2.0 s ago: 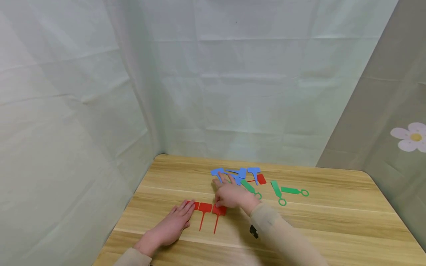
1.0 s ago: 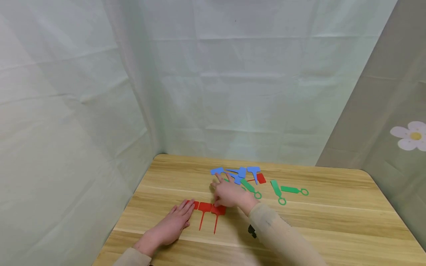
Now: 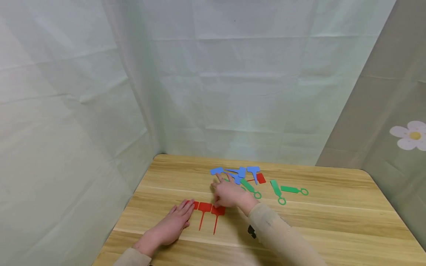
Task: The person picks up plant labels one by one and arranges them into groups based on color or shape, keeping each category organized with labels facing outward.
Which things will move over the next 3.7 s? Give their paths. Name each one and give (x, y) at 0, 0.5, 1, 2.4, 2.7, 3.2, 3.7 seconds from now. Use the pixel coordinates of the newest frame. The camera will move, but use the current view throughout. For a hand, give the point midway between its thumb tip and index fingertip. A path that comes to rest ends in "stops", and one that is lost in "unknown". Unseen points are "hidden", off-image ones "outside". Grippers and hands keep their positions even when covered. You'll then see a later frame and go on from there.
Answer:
right hand: (209, 209) (211, 209) (209, 208) (208, 205) (209, 204) (209, 203) (211, 200)

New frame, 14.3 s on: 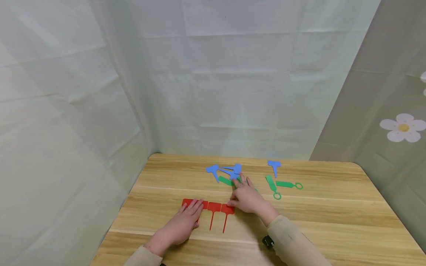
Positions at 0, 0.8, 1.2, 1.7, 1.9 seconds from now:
right hand: (223, 206) (221, 204) (217, 194) (209, 177) (207, 174)

